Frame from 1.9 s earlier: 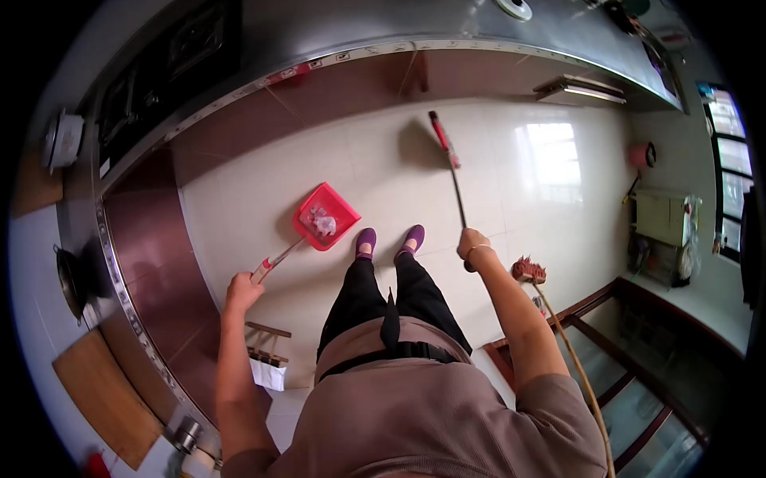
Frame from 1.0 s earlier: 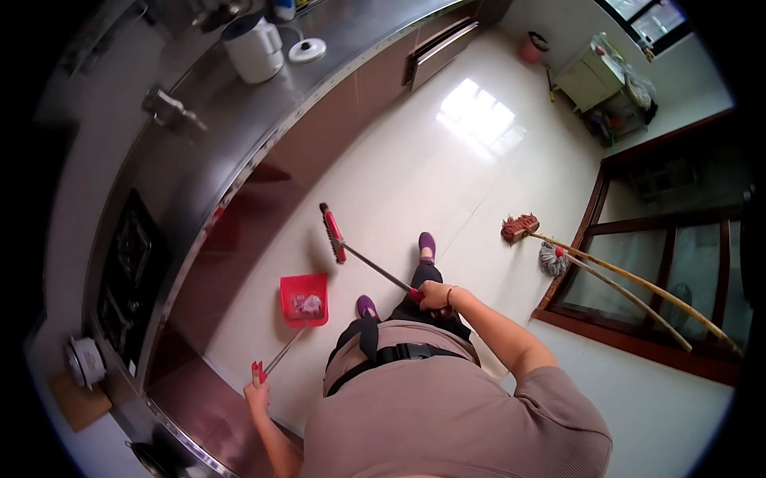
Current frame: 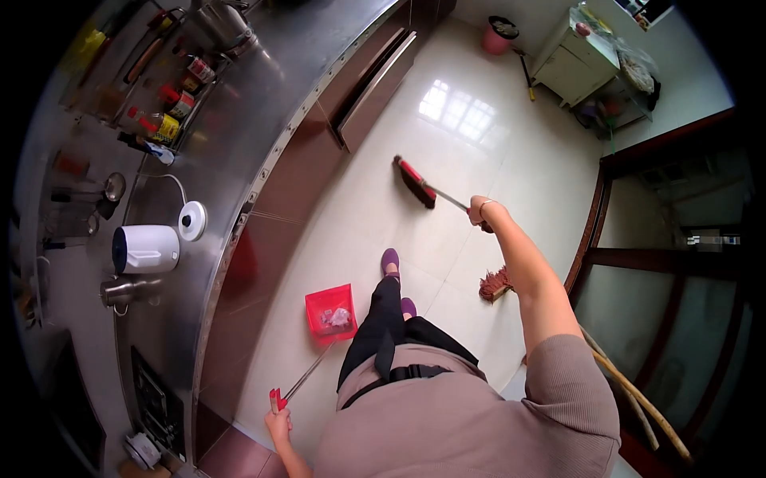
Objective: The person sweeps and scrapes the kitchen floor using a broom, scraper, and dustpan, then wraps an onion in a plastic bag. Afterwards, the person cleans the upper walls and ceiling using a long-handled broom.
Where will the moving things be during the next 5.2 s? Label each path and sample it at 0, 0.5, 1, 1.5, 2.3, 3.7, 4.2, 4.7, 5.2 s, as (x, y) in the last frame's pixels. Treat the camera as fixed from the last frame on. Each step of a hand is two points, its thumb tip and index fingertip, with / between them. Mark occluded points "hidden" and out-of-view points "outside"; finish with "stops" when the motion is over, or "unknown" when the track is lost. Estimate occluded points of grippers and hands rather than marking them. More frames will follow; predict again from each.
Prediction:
red long-handled dustpan: (330, 317) (341, 241) (385, 174) (429, 118) (425, 74) (455, 43) (464, 38) (467, 34) (468, 25)
red broom with metal handle: (429, 189) (391, 167) (470, 89) (458, 52) (501, 71) (519, 25) (493, 5) outside outside
pink trash bin with black liner: (499, 35) (499, 35) (499, 35) (499, 35) (499, 35) (499, 35) (499, 35) (499, 35) (524, 32)
left hand: (287, 411)/(286, 408) (292, 341)/(291, 341) (353, 259)/(351, 258) (387, 167)/(386, 169) (383, 97)/(382, 100) (456, 57)/(457, 57) (472, 51)/(473, 52) (486, 47)/(486, 48) (478, 39)/(478, 40)
right hand: (477, 223)/(480, 225) (476, 202)/(474, 203) (530, 103)/(532, 101) (514, 80)/(514, 83) (545, 117)/(545, 118) (530, 41)/(530, 44) (525, 23)/(526, 25) (532, 5)/(531, 7) (550, 13)/(550, 16)

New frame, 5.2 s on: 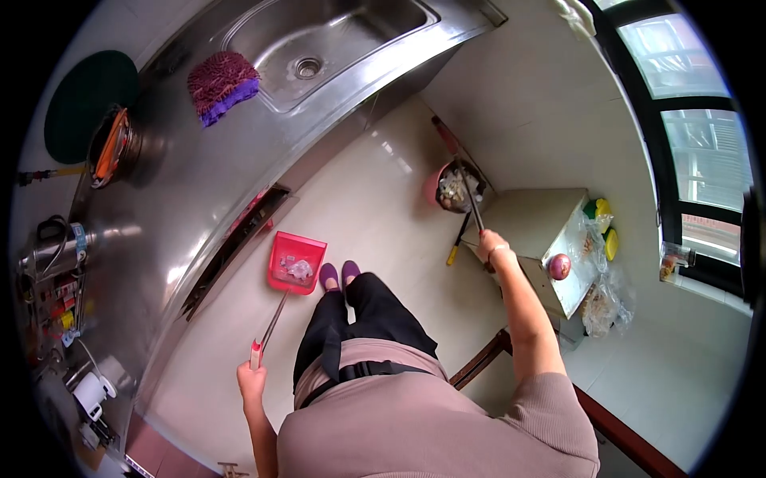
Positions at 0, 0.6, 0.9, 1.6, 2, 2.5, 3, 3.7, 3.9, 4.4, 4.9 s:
red long-handled dustpan: (296, 265) (329, 221) (360, 214) (379, 187) (374, 183) (372, 194) (363, 204) (341, 248) (337, 256) (333, 254) (340, 282)
red broom with metal handle: (458, 165) (496, 145) (489, 151) (487, 140) (508, 147) (467, 130) (482, 110) (402, 186) (414, 187) (426, 167) (404, 213)
pink trash bin with black liner: (456, 186) (463, 139) stops
left hand: (259, 366)/(260, 366) (298, 348)/(298, 348) (321, 341)/(321, 341) (330, 314)/(331, 315) (328, 313)/(327, 314) (333, 319)/(334, 321) (344, 344)/(345, 346) (323, 366)/(324, 367) (322, 369)/(322, 369) (326, 367)/(326, 368) (341, 387)/(341, 387)
right hand: (484, 242)/(483, 240) (518, 208)/(517, 206) (528, 215)/(526, 214) (529, 214)/(527, 215) (529, 206)/(529, 208) (522, 203)/(522, 207) (509, 168)/(508, 165) (484, 263)/(483, 258) (489, 271)/(487, 265) (490, 245)/(492, 241) (473, 274)/(472, 270)

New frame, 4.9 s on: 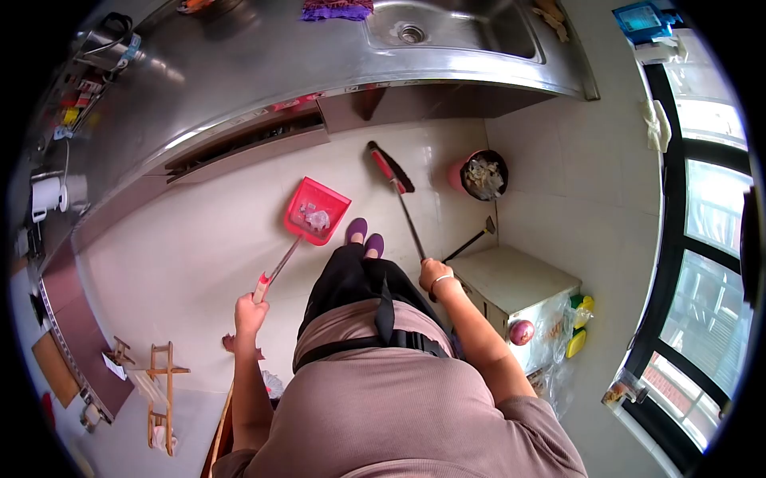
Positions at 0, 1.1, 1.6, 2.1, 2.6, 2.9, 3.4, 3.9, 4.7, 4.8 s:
red long-handled dustpan: (316, 214) (279, 249) (253, 261) (244, 267) (237, 279) (238, 279) (235, 290) (235, 294) (243, 303) (255, 294)
red broom with metal handle: (399, 191) (321, 235) (338, 217) (287, 229) (271, 259) (262, 258) (275, 262) (283, 224) (274, 293) (288, 273)
left hand: (262, 303)/(261, 304) (244, 295)/(244, 291) (218, 314)/(218, 309) (212, 325)/(212, 320) (210, 334)/(210, 331) (210, 343)/(210, 340) (214, 349)/(213, 346) (219, 367)/(220, 366) (214, 364)/(217, 364) (216, 358)/(218, 357)
right hand: (426, 272)/(427, 270) (406, 321)/(404, 308) (370, 307)/(374, 302) (368, 314)/(367, 303) (337, 314)/(338, 310) (354, 327)/(350, 317) (337, 323)/(339, 315) (343, 300)/(344, 291) (353, 351)/(350, 338) (365, 367)/(362, 352)

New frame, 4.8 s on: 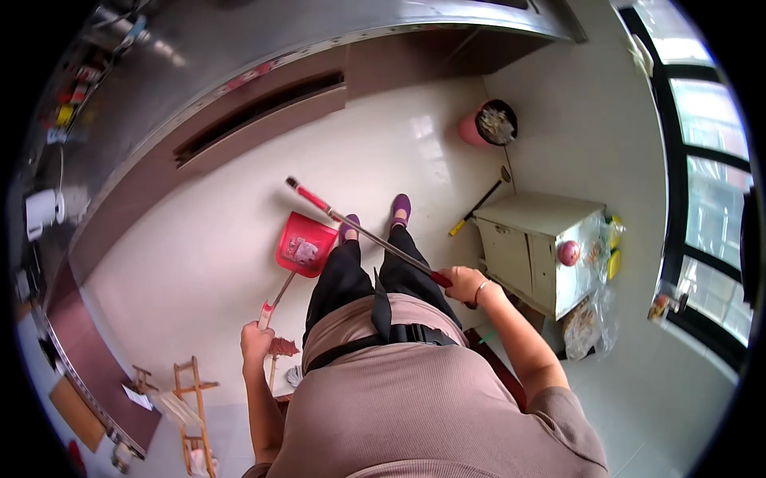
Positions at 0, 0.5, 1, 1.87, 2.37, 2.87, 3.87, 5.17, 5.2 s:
red long-handled dustpan: (305, 246) (353, 204) (411, 179) (364, 179) (361, 178) (365, 172) (335, 173) (305, 180) (305, 180)
red broom with metal handle: (339, 217) (457, 251) (494, 278) (475, 282) stops
black and yellow floor scraper: (481, 202) (481, 202) (481, 202) (480, 197) (474, 182) (469, 164) (360, 175) (385, 157) (384, 158)
left hand: (266, 332)/(267, 332) (279, 282)/(278, 284) (332, 232)/(329, 233) (305, 203)/(293, 200) (300, 190)/(289, 187) (268, 205)/(259, 200) (258, 281)/(256, 274) (232, 281)/(231, 278) (231, 281)/(231, 278)
right hand: (448, 292)/(439, 278) (487, 345)/(481, 339) (562, 313)/(553, 310) (448, 230)/(455, 234) (451, 200)/(451, 202) (458, 185)/(460, 186) (379, 220)/(382, 209) (389, 192)/(391, 186) (388, 195)/(391, 189)

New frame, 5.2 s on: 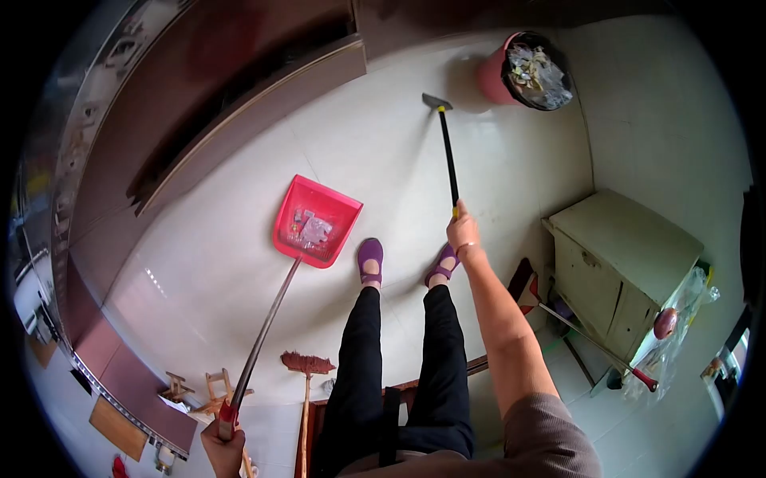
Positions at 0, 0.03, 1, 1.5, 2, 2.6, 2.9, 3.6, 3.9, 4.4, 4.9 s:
red long-handled dustpan: (315, 223) (315, 223) (332, 220) (337, 219) (340, 219) (356, 222) (357, 223) (355, 224) (359, 226) stops
black and yellow floor scraper: (450, 161) (449, 164) (474, 182) (459, 152) (473, 200) (519, 185) (512, 208) (521, 222) (533, 217) (509, 231) (476, 268)
left hand: (236, 433)/(234, 426) (236, 432)/(234, 426) (244, 426)/(241, 422) (249, 428)/(246, 423) (247, 421)/(241, 415) (253, 420)/(250, 412) (252, 422)/(250, 413) (242, 418)/(237, 413) (243, 418)/(240, 413) (237, 414)/(235, 409) (235, 411)/(233, 407)
right hand: (456, 218)/(459, 204) (455, 223)/(458, 209) (480, 234)/(482, 219) (467, 205)/(468, 189) (475, 263)/(480, 246) (516, 231)/(515, 221) (511, 252)/(512, 238) (516, 266)/(516, 254) (531, 255)/(530, 244) (502, 272)/(502, 262) (467, 309)/(471, 297)

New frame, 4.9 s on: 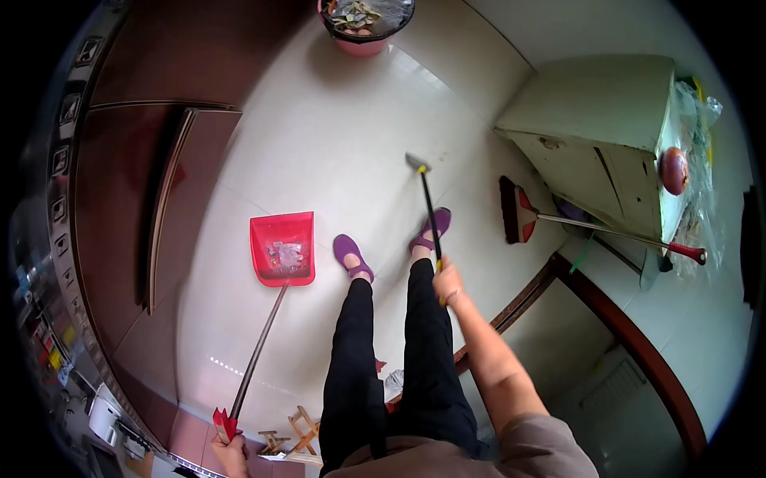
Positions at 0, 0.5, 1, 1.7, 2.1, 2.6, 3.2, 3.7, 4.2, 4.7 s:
red long-handled dustpan: (283, 251) (287, 251) (291, 250) (290, 250) (294, 237) (335, 138) (371, 96) stops
black and yellow floor scraper: (432, 220) (434, 235) (456, 216) (440, 201) (464, 150) (467, 132) (476, 102) (482, 94) (487, 105) (511, 73)
left hand: (239, 436)/(238, 433) (242, 436)/(240, 433) (239, 433)/(238, 431) (238, 431)/(237, 429) (234, 438)/(216, 414) (248, 403)/(246, 392) (279, 327)/(276, 315) (276, 325)/(276, 315) (280, 325)/(278, 317) (286, 318)/(284, 309)
right hand: (442, 266)/(443, 251) (442, 284)/(444, 271) (461, 264)/(461, 251) (443, 257)/(447, 243) (465, 195)/(466, 182) (484, 188)/(482, 176) (493, 153)/(492, 142) (504, 141)/(502, 134) (502, 154)/(502, 147) (516, 106)/(515, 97)

